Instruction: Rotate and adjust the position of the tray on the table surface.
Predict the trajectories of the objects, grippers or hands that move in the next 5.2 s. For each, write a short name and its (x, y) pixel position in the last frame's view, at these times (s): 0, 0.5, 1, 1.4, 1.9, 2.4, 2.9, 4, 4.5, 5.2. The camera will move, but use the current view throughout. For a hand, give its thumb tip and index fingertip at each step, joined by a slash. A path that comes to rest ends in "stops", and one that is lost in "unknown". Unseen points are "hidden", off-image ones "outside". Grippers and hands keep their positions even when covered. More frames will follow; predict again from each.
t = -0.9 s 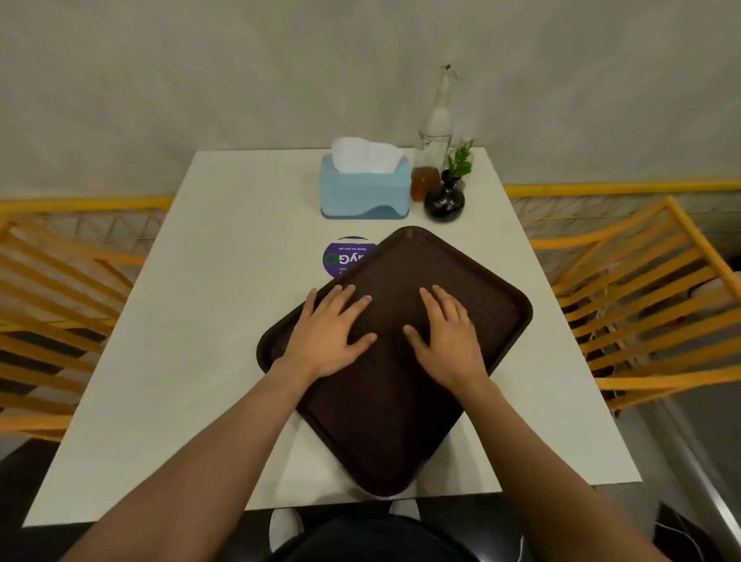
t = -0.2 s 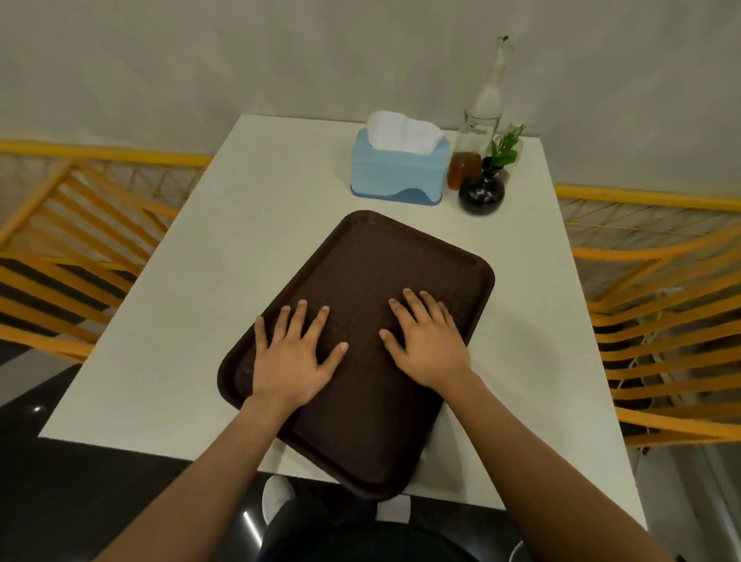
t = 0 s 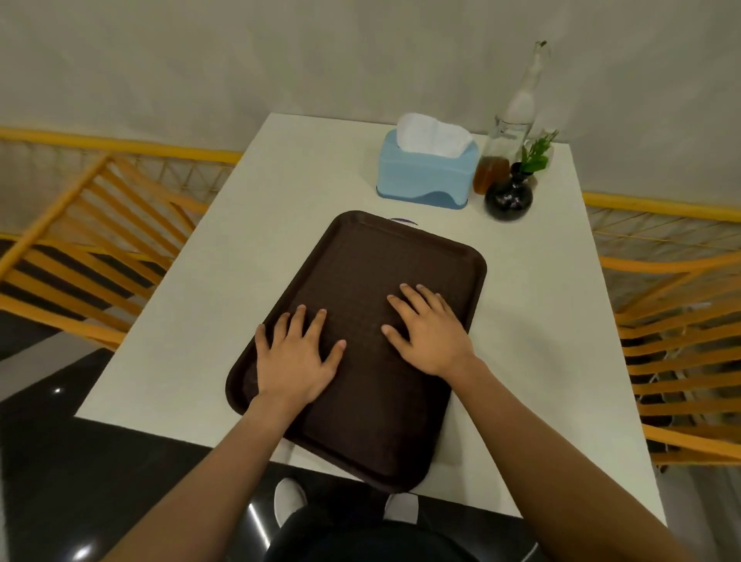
dark brown plastic tray: (365, 334) (362, 328) (344, 322) (305, 311) (288, 296) (274, 284) (278, 293) (275, 294) (283, 296) (258, 305)
left hand: (342, 338)/(322, 309) (272, 307)/(275, 280) (239, 323)/(239, 295) (199, 312)/(195, 285) (181, 291)/(180, 266) (165, 277)/(167, 252) (169, 288)/(170, 261) (165, 290)/(164, 261) (169, 291)/(172, 262) (186, 262)/(186, 235)
right hand: (386, 323)/(392, 295) (431, 332)/(460, 309) (409, 333)/(426, 310) (365, 312)/(383, 290) (344, 293)/(362, 273) (321, 286)/(342, 266) (318, 301)/(345, 277) (314, 302)/(343, 280) (321, 304)/(350, 280) (324, 280)/(353, 263)

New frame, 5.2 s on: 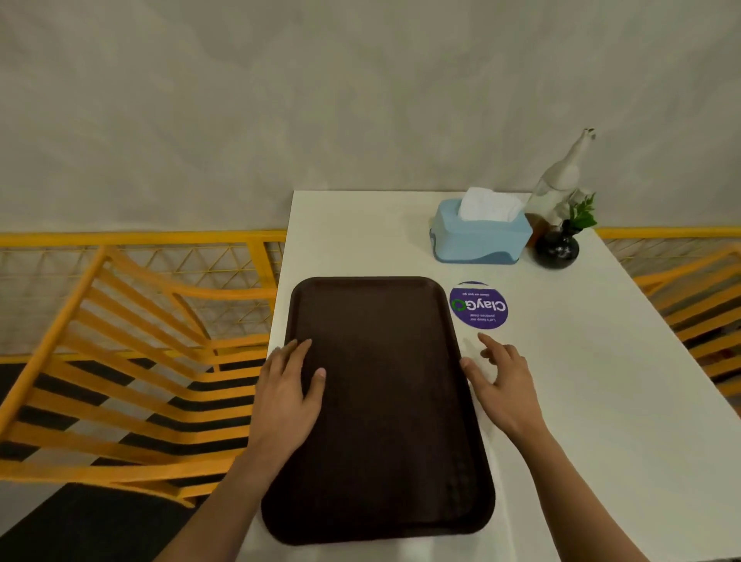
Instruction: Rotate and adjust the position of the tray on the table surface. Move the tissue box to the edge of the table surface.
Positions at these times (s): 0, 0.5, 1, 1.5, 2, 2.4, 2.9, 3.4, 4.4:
dark brown plastic tray: (374, 394) (366, 348) stops
light blue tissue box: (480, 231) (480, 231) (486, 226) (478, 223) (387, 192) (349, 193) (340, 206) (337, 193) (336, 186)
left hand: (319, 367)/(304, 336) (456, 254)/(430, 219) (478, 245)/(446, 216) (465, 238)/(447, 214) (368, 208)/(351, 179) (327, 209)/(310, 184) (318, 218)/(303, 194) (313, 214)/(296, 190) (314, 210)/(285, 185)
right hand: (466, 357)/(480, 334) (508, 261)/(523, 240) (506, 244)/(527, 222) (499, 244)/(520, 222) (407, 212)/(428, 184) (368, 208)/(389, 184) (356, 216)/(376, 196) (354, 206)/(369, 188) (358, 204)/(368, 197)

